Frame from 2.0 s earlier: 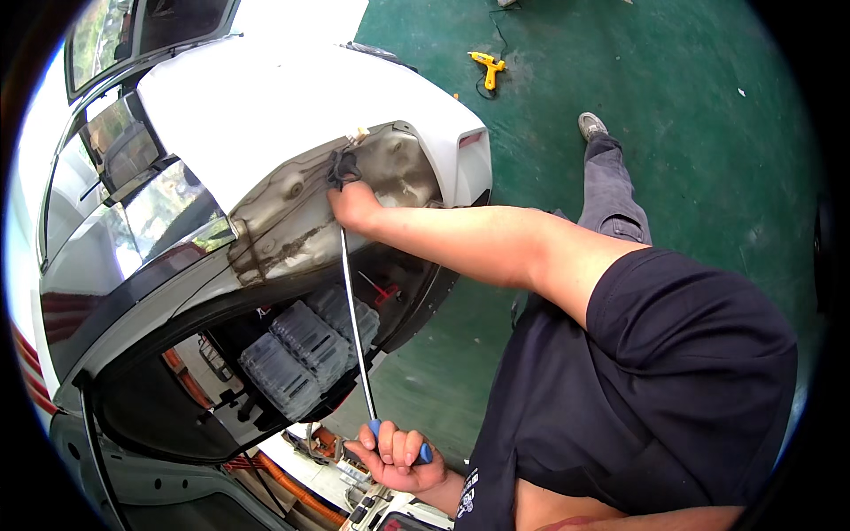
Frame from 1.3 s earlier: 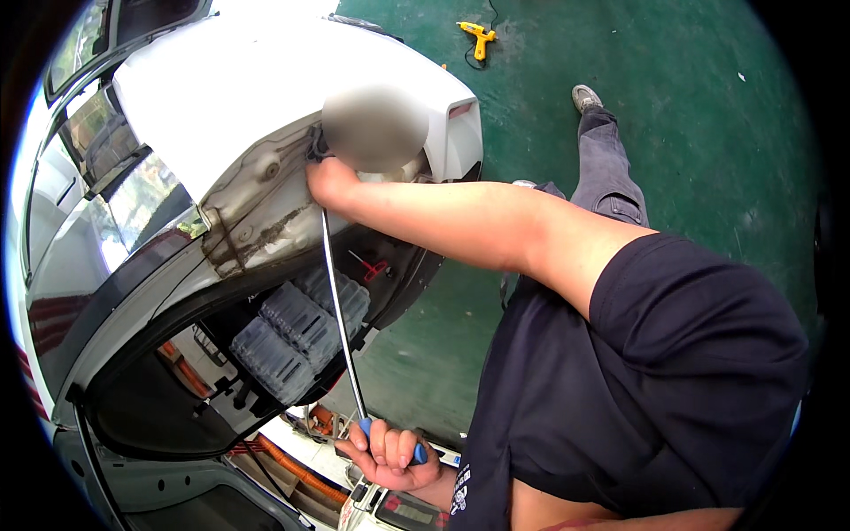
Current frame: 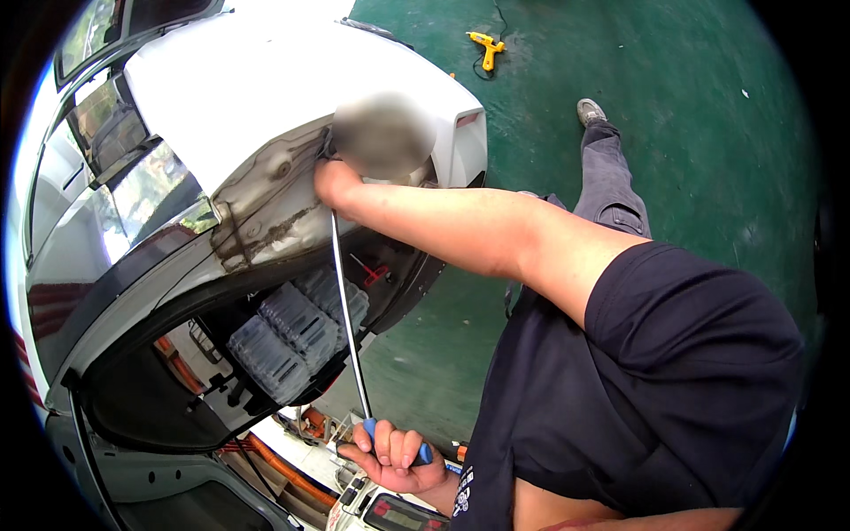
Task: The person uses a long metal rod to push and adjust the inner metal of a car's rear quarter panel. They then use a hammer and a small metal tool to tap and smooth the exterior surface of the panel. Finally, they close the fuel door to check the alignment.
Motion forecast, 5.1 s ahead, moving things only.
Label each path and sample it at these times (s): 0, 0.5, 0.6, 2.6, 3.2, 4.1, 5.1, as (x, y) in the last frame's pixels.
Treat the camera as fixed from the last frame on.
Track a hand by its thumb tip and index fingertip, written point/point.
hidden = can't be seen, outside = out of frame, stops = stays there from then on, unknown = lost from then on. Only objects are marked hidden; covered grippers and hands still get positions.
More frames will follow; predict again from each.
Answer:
long metal rod with blue handle: (348, 325) (350, 326) (349, 323) (339, 331) (366, 302) (326, 304) (340, 314)
left hand: (338, 449)/(361, 448) (339, 453)/(364, 450) (338, 452)/(362, 450) (332, 469)/(355, 466) (375, 420)/(390, 420) (308, 432)/(315, 423) (331, 445)/(351, 442)
right hand: (335, 185)/(332, 186) (329, 185)/(325, 183) (328, 185)/(325, 185) (349, 123)/(355, 120) (331, 158)/(344, 146) (321, 157)/(332, 156) (318, 167)/(331, 157)

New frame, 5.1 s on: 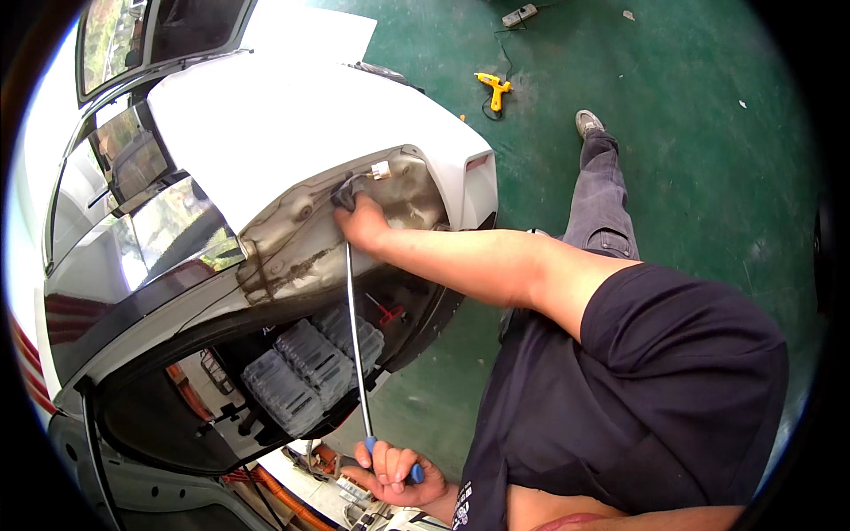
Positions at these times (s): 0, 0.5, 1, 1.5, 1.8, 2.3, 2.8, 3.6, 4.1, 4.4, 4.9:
left hand: (344, 470)/(364, 467) (350, 465)/(375, 464) (350, 470)/(373, 469) (353, 466)/(374, 468) (353, 467)/(376, 467) (354, 476)/(376, 471) (356, 470)/(380, 470) stops

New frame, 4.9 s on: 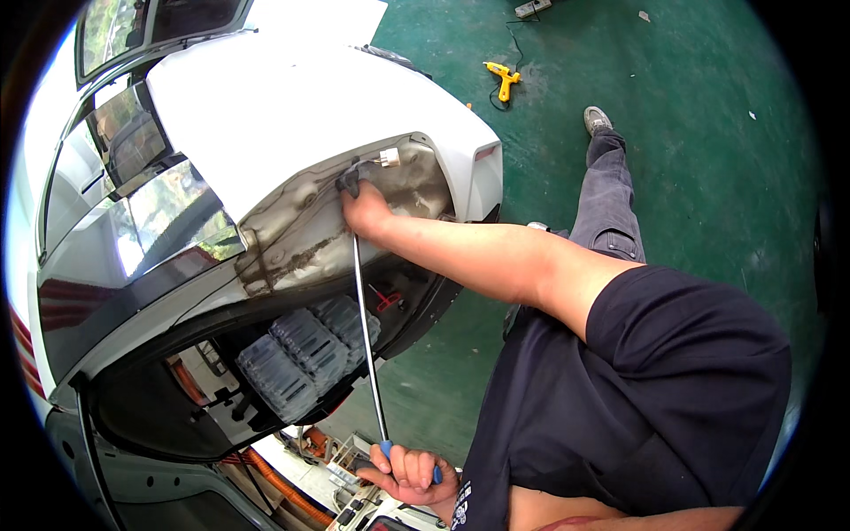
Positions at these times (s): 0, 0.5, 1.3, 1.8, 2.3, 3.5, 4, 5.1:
left hand: (358, 469)/(382, 468) (366, 463)/(389, 465) (338, 487)/(360, 481) (368, 468)/(385, 464) (368, 444)/(381, 405) (344, 459)/(351, 426) (353, 457)/(355, 428) (359, 454)/(358, 427)
right hand: (340, 192)/(347, 193) (341, 192)/(349, 191) (342, 197)/(347, 200) (346, 186)/(361, 175) stops

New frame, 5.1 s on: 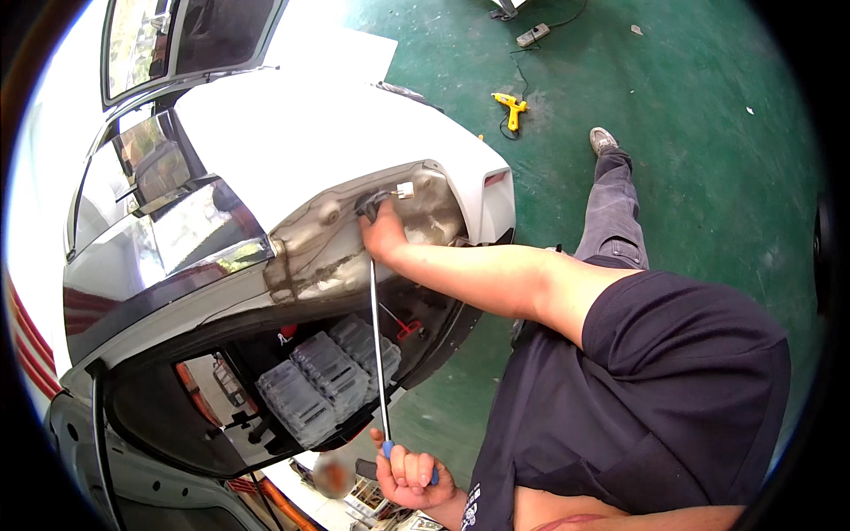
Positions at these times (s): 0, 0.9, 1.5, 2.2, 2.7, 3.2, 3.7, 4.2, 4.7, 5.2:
left hand: (373, 461)/(373, 433) (372, 466)/(377, 434) (369, 473)/(374, 437) (394, 473)/(412, 481) (384, 471)/(378, 439) (396, 470)/(386, 440) (386, 473)/(382, 442) (364, 478)/(375, 469) (393, 467)/(399, 467) (365, 469)/(374, 468)
right hand: (360, 217)/(380, 203) (361, 217)/(379, 204) (362, 216)/(380, 205) (365, 220)/(379, 209) (363, 217)/(377, 206) (365, 218)/(379, 206) (365, 218)/(379, 208) (368, 221)/(374, 215) (367, 232)/(373, 222) (367, 224)/(374, 214)

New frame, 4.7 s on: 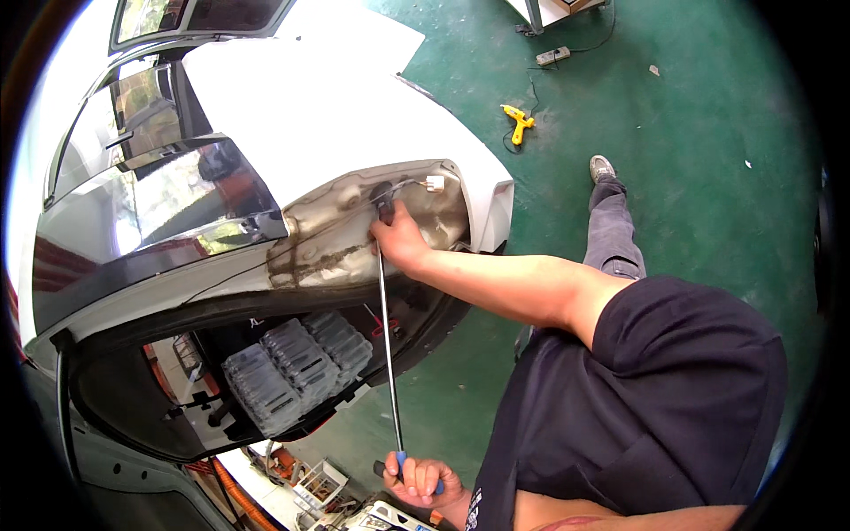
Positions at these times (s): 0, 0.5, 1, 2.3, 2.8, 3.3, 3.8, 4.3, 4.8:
left hand: (381, 471)/(389, 472) (353, 472)/(366, 473) (359, 475)/(375, 475) (364, 476)/(379, 477) (376, 473)/(390, 476) (384, 470)/(395, 472) (374, 479)/(388, 479) (384, 472)/(396, 476) (375, 467)/(388, 471)

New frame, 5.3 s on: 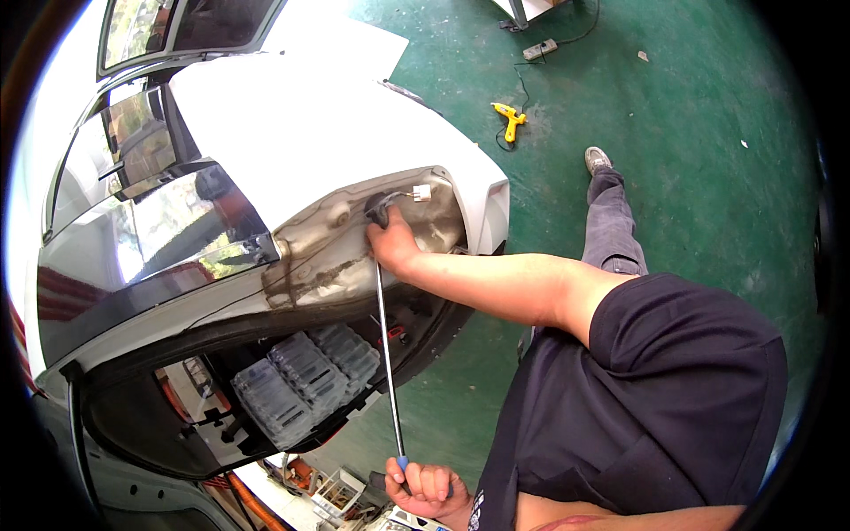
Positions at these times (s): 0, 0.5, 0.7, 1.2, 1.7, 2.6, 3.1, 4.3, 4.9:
long metal rod with blue handle: (386, 358) (375, 361) (373, 362) (380, 359) (371, 356) stops
left hand: (383, 477)/(399, 480) (356, 480)/(372, 484) (353, 483)/(370, 487) (367, 474)/(384, 480) (356, 470)/(366, 474) (344, 474)/(357, 479) (353, 474)/(368, 479) stops

